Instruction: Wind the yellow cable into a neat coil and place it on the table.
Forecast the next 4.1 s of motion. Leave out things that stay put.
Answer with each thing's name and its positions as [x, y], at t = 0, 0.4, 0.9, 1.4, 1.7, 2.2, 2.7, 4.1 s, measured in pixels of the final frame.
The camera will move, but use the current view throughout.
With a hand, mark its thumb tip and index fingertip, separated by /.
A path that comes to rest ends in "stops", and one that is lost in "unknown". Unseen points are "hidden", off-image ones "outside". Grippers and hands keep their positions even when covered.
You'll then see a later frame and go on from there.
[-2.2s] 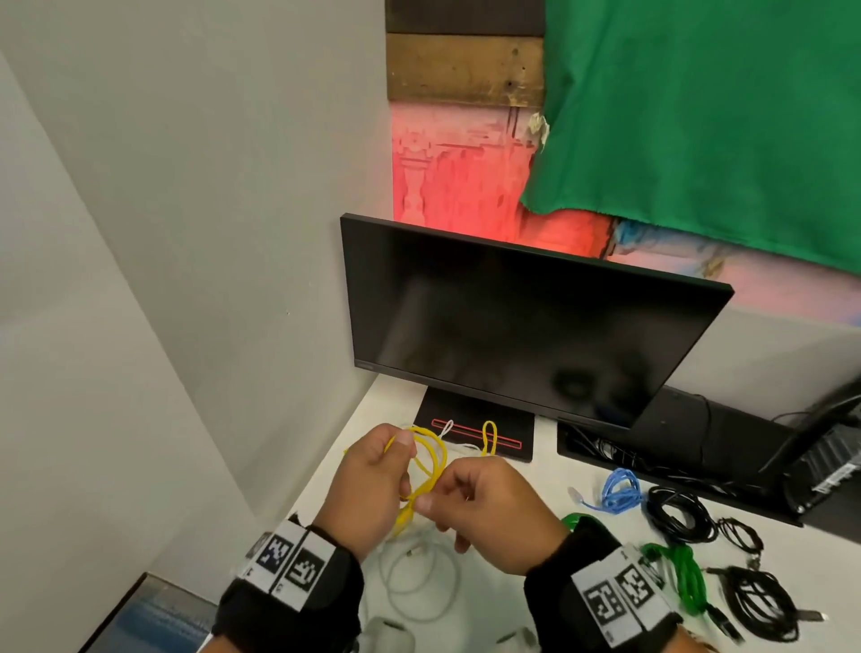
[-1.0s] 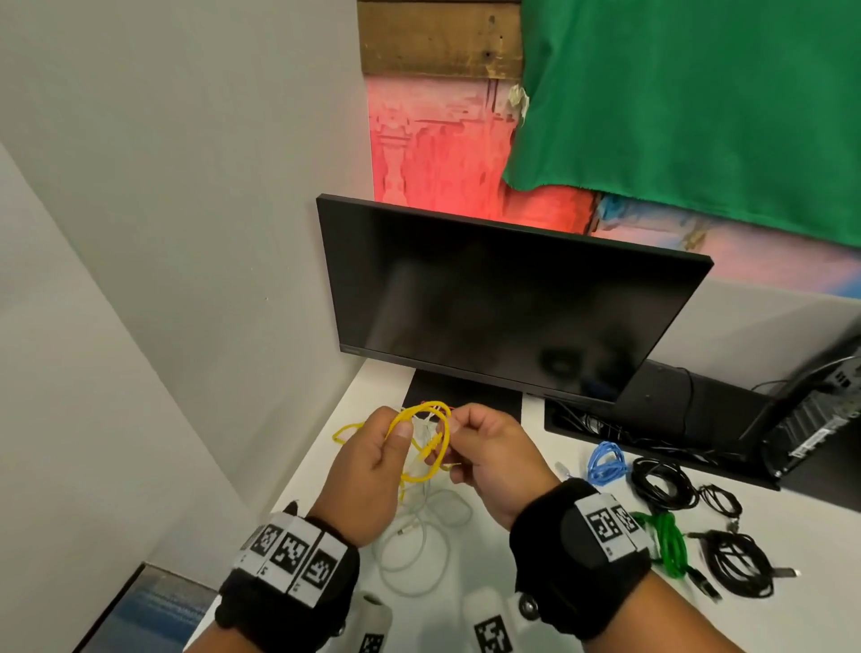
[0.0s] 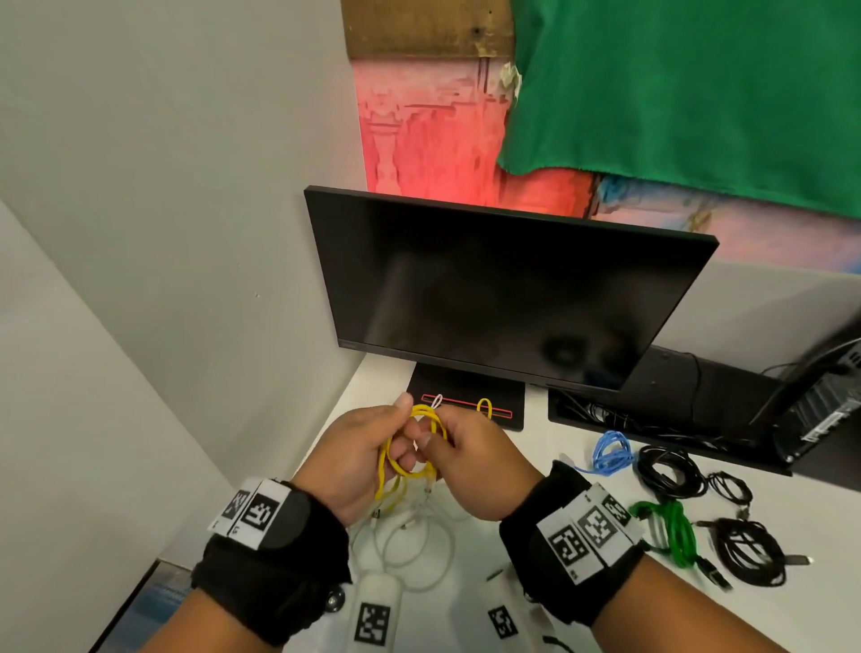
yellow cable: [414, 444] [391, 433] [357, 420] [341, 435] [277, 438] [317, 416] [319, 417] [338, 462]
left hand: [406, 396]/[414, 436] [360, 377]/[361, 408] [320, 346]/[311, 381] [278, 410]/[269, 456] [250, 389]/[300, 427] [262, 347]/[271, 365] [273, 352]/[278, 372] [326, 395]/[351, 460]
right hand: [417, 428]/[411, 447] [413, 496]/[403, 472] [362, 447]/[363, 438] [372, 402]/[386, 416] [282, 428]/[292, 435] [378, 507]/[375, 528] [377, 453]/[390, 469] [348, 368]/[380, 391]

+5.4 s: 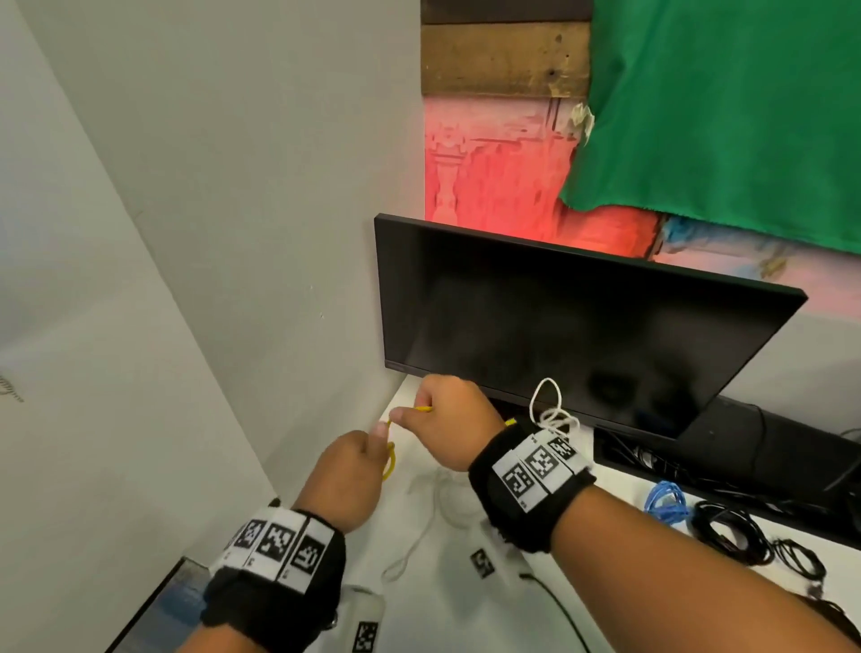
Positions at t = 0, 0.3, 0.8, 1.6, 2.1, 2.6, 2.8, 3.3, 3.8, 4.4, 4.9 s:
yellow cable: [390, 460] [375, 493] [368, 414] [407, 365] [417, 408] [413, 489] [433, 503] [426, 456] [414, 482] [480, 585] [435, 445]
white cable: [451, 498] [524, 462] [440, 503] [437, 519] [483, 529] stops
left hand: [381, 417]/[383, 468] [386, 415]/[386, 470] [337, 361]/[353, 388] [404, 334]/[393, 367] [396, 361]/[410, 388] [412, 447]/[402, 483] [418, 436]/[407, 497] [413, 418]/[435, 438] [408, 436]/[424, 460] [442, 444]/[453, 516] [418, 409]/[440, 425]
right hand: [388, 408]/[423, 419] [371, 477]/[366, 476] [488, 502]/[465, 487] [475, 581]/[457, 548] [401, 539]/[400, 539] [444, 450]/[468, 461] [426, 446]/[430, 462] [400, 556]/[423, 614] [458, 553]/[496, 614] [451, 480]/[460, 514] [421, 576]/[420, 588]

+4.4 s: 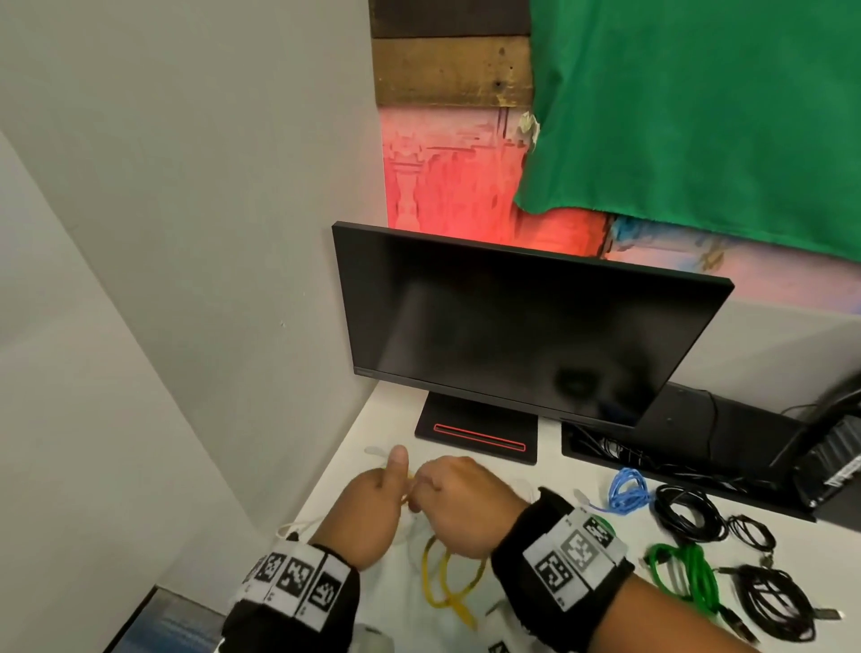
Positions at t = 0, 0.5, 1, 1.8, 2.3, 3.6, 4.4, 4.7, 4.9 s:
yellow cable: [444, 579] [396, 445] [356, 480] [388, 470] [364, 435] [369, 472] [376, 474] [383, 464] [398, 451]
left hand: [404, 444]/[416, 513] [378, 411]/[399, 424] [337, 429]/[351, 455] [382, 430]/[400, 452] [342, 401]/[365, 415] [350, 436]/[354, 454] [355, 441]/[362, 449] [357, 436]/[376, 446] [372, 436]/[389, 451]
right hand: [414, 479]/[425, 511] [386, 575]/[385, 588] [466, 518]/[482, 524] [357, 543]/[379, 540] [405, 527]/[421, 556] [461, 371]/[420, 355] [393, 458]/[435, 494] [384, 458]/[407, 454] [393, 451]/[423, 451]

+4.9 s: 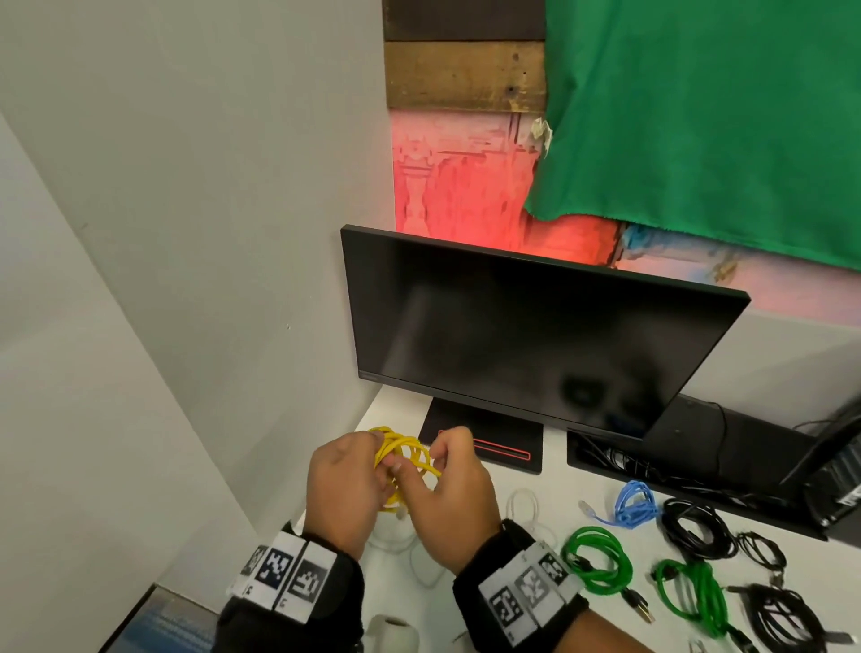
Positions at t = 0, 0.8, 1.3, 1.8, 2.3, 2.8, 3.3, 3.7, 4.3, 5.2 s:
yellow cable: [404, 460] [399, 459] [369, 464] [408, 461] [383, 494] [379, 481] [373, 499] [394, 520] [401, 507] [415, 497]
left hand: [377, 445]/[394, 460] [387, 439]/[383, 468] [334, 420]/[336, 462] [386, 435]/[391, 470] [371, 426]/[381, 471] [364, 414]/[377, 459] [359, 445]/[358, 492] [378, 444]/[386, 497] [412, 485]/[411, 506] [423, 501]/[426, 469]
right hand: [398, 460]/[429, 461] [394, 458]/[412, 482] [358, 518]/[385, 440] [369, 504]/[406, 452] [410, 483]/[402, 479] [400, 503]/[391, 499] [463, 438]/[456, 448] [398, 485]/[400, 484] [399, 505]/[407, 481] [416, 473]/[435, 488]

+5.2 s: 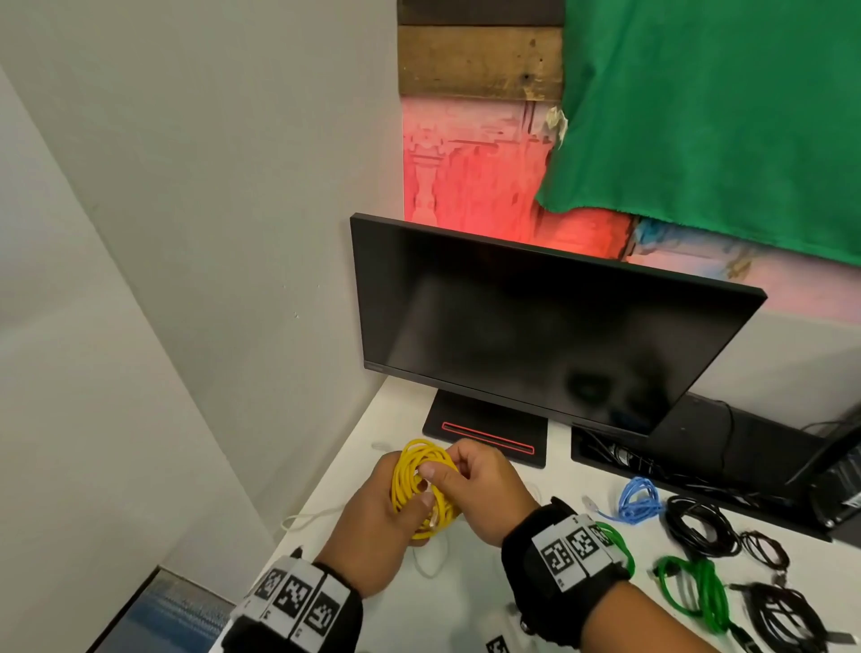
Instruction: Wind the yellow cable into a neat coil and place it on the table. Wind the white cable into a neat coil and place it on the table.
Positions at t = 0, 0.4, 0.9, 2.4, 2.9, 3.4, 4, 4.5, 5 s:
yellow cable: [422, 487] [423, 494] [431, 508] outside outside [636, 637] stops
white cable: [430, 555] [430, 555] [430, 555] [430, 555] [430, 555] [561, 484] [442, 286] [470, 298] [516, 342]
left hand: [430, 492]/[433, 460] [426, 497]/[435, 467] [434, 505]/[440, 506] [472, 607]/[461, 608] [479, 562]/[463, 493] [469, 514]/[465, 486] [341, 250]/[343, 261] [426, 223]/[432, 250] [398, 335]/[405, 340]
right hand: [422, 464]/[441, 479] [429, 449]/[444, 491] [424, 460]/[436, 484] [622, 643]/outside [618, 644]/[609, 618] [505, 472]/[515, 497] [522, 196]/[524, 198] [408, 325]/[408, 329] [484, 248]/[480, 245]

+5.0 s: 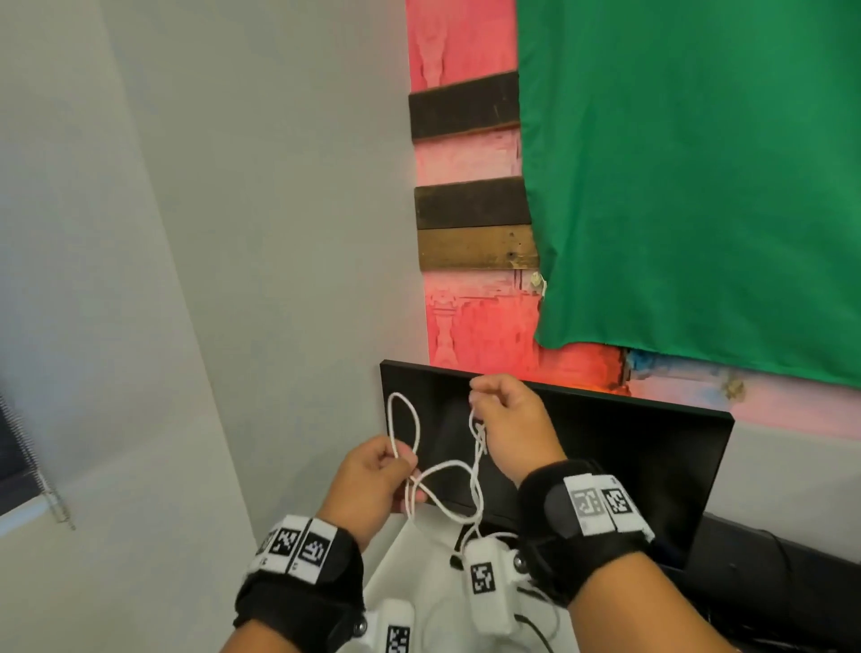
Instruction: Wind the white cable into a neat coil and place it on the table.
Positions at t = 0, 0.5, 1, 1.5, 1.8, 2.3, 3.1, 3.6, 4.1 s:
white cable: [437, 469] [411, 476] [419, 524] [430, 456] [371, 497] [376, 573] [375, 555] [375, 626] [389, 606]
left hand: [407, 462]/[413, 466] [420, 497]/[424, 502] [427, 547]/[429, 563] [343, 556]/[346, 594] [349, 529]/[363, 564] [367, 508]/[397, 517] [337, 464]/[363, 526] [366, 502]/[337, 519] [348, 501]/[362, 510]
right hand: [469, 392]/[468, 389] [466, 452]/[465, 467] [401, 543]/[400, 545] [540, 309]/[518, 325] [432, 442]/[465, 441] [370, 522]/[382, 532] [420, 548]/[429, 569] [449, 553]/[434, 499] [409, 596]/[413, 605]

